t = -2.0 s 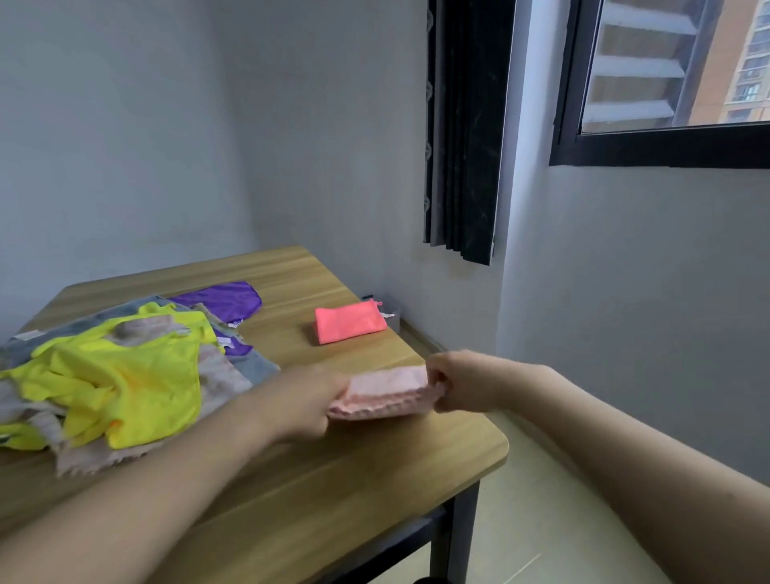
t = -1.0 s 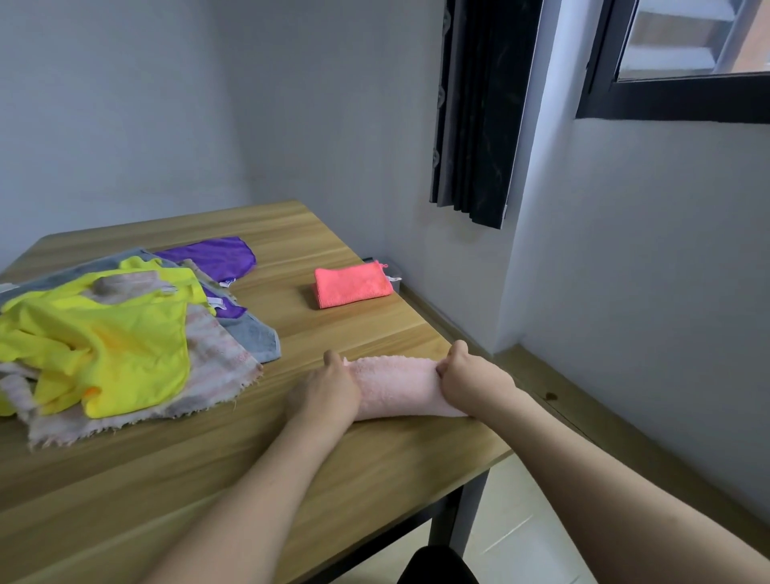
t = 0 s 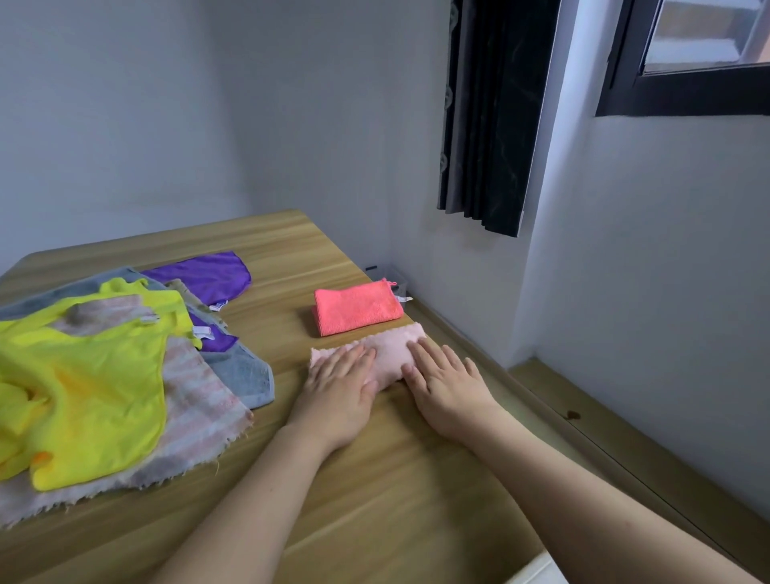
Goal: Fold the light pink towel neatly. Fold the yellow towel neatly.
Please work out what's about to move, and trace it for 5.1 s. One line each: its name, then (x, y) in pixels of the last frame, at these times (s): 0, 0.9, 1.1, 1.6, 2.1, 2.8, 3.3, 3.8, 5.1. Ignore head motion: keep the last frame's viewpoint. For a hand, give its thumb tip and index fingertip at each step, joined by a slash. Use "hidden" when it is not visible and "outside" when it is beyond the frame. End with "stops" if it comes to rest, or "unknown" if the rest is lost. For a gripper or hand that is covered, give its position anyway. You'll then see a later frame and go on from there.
light pink towel: (383, 354) (379, 334) (360, 343) (376, 334) stops
yellow towel: (82, 391) (82, 391) (82, 391) (49, 385) (37, 383) (63, 438) (138, 385) (150, 369) (254, 479)
left hand: (373, 373)/(372, 338) (354, 354)/(348, 317) (298, 364)/(292, 333) (149, 398)/(149, 374) (153, 412)/(131, 415) (126, 372)/(116, 377) (124, 311)/(109, 323) (84, 258)/(119, 253) (369, 388)/(370, 379)
right hand: (407, 365)/(409, 340) (412, 340)/(417, 309) (391, 355)/(393, 317) (209, 405)/(219, 379) (219, 402)/(234, 397) (238, 403)/(224, 367) (256, 385)/(248, 381) (288, 370)/(293, 368) (366, 429)/(376, 412)

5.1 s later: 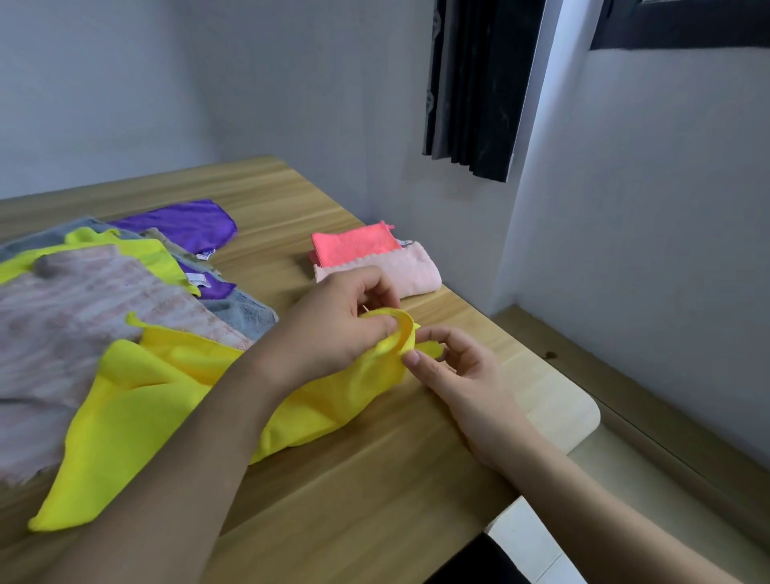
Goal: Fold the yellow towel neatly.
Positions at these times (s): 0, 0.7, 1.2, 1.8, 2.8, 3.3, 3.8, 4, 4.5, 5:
yellow towel: (295, 409) (289, 408) (391, 278) outside hidden outside (658, 121) (579, 126) (685, 236) (498, 486)
left hand: (400, 319)/(400, 309) (378, 320)/(355, 342) (351, 237)/(366, 240) unknown
right hand: (401, 357)/(406, 342) (428, 341)/(415, 346) (459, 254)/(447, 261) unknown

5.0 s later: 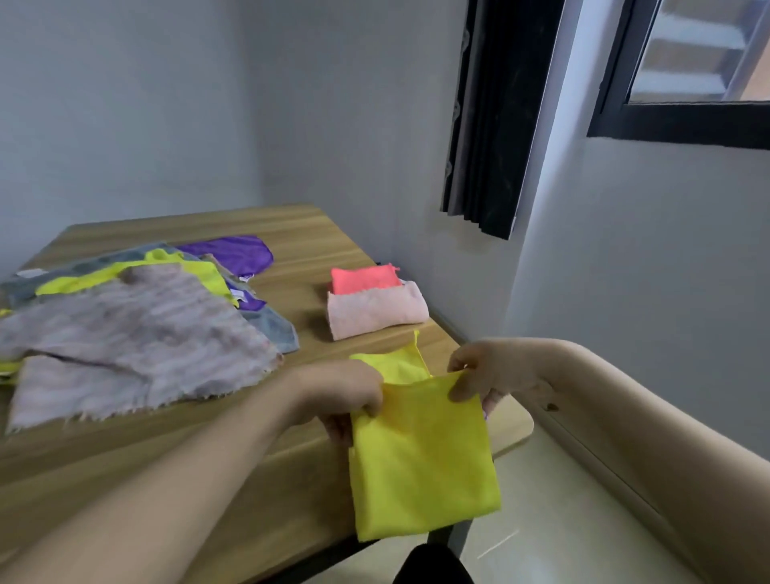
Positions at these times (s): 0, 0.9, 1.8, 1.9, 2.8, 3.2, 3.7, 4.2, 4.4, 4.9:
yellow towel: (421, 446) (408, 429) (408, 427) (412, 425) (416, 432) (415, 430) (415, 432) (433, 390) (426, 307) (407, 315)
left hand: (366, 409)/(376, 413) (386, 367)/(400, 369) (389, 354)/(403, 349) (402, 354)/(411, 343) (418, 375)/(421, 359) (413, 366)/(400, 361) (414, 375)/(405, 363) (383, 317)/(367, 321) (389, 264)/(375, 268) (335, 259)/(344, 249)
right hand: (454, 401)/(448, 389) (434, 381)/(436, 392) (445, 371)/(436, 364) (448, 365)/(438, 372) (447, 356)/(451, 365) (454, 365)/(467, 368) (435, 361)/(436, 363) (467, 317)/(444, 311) (470, 264)/(464, 263) (446, 255)/(453, 251)

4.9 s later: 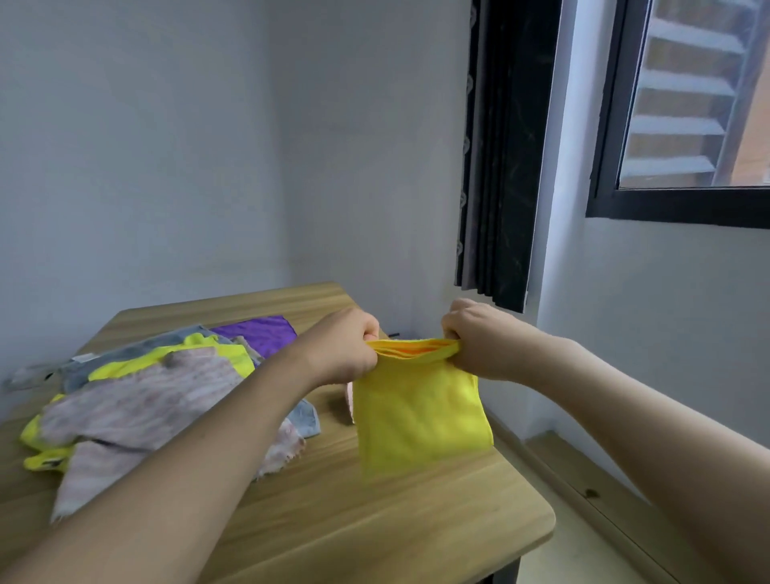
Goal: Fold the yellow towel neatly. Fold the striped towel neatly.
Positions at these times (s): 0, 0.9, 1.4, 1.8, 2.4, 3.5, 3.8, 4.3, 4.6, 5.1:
yellow towel: (419, 407) (421, 509) (430, 489) (430, 483) (422, 425) (395, 423) stops
pink striped towel: (150, 409) (150, 409) (150, 409) (150, 409) (150, 409) (169, 424) (168, 422) (178, 413) (188, 413) (233, 416)
left hand: (354, 354)/(362, 348) (390, 489)/(377, 481) (382, 461)/(375, 457) (397, 500)/(396, 486) (406, 450)/(401, 428) (229, 468)/(235, 459) (251, 453)/(241, 457) (217, 451)/(223, 440) (213, 458)/(220, 434) (252, 430)/(238, 464)
right hand: (452, 348)/(457, 347) (447, 506)/(461, 488) (456, 460)/(461, 443) (449, 450)/(462, 430) (442, 438)/(450, 439) (283, 469)/(282, 435) (290, 447)/(291, 449) (305, 422)/(301, 427) (329, 382)/(324, 391) (402, 371)/(392, 375)

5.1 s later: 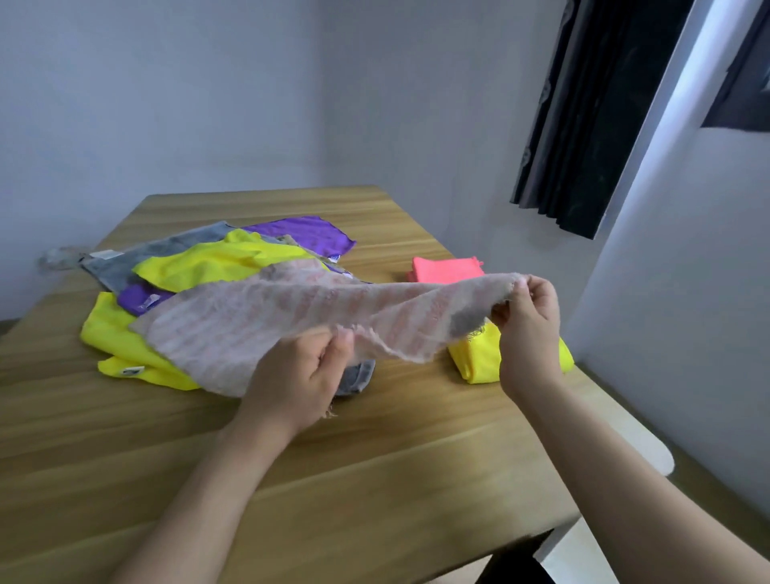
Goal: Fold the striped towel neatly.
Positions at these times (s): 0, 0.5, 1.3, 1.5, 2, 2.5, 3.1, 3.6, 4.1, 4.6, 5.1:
pink striped towel: (301, 313) (307, 338) (317, 340) (318, 340) (321, 335) (412, 305) (623, 130) (689, 67) (734, 81) (691, 127) (593, 200)
left hand: (345, 330)/(328, 366) (375, 328)/(376, 314) (421, 344)/(414, 347) (425, 344)/(420, 346) (416, 366)/(432, 354) (506, 189)/(474, 220) outside outside unknown
right hand: (518, 281)/(508, 285) (502, 355)/(500, 345) (457, 376)/(444, 366) (438, 385)/(433, 365) (459, 375)/(467, 381) (537, 226)/(551, 238) outside outside unknown

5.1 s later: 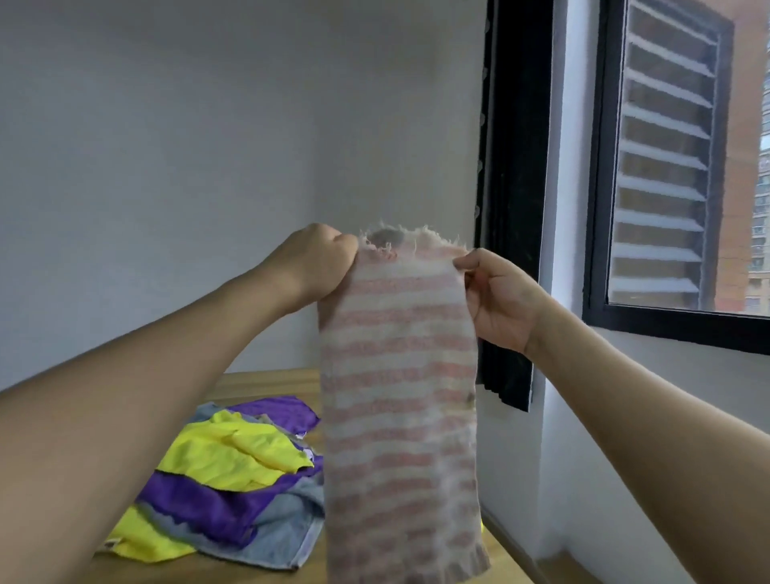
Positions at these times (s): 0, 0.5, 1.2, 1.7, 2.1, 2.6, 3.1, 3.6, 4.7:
pink striped towel: (401, 409) (381, 425) (328, 407) (351, 409) outside outside outside outside outside
left hand: (347, 237)/(328, 259) (347, 281)/(340, 291) (288, 282)/(292, 282) (325, 319)/(318, 327) outside (287, 539)/(287, 549) (308, 526)/(312, 527) (348, 522)/(350, 524) (342, 549)/(333, 552)
right hand: (450, 266)/(426, 264) (431, 288)/(410, 288) (378, 300)/(389, 307) (411, 357)/(404, 351) outside (369, 574)/(371, 558) (387, 555)/(398, 577) (390, 575)/(391, 578) (397, 560)/(411, 565)

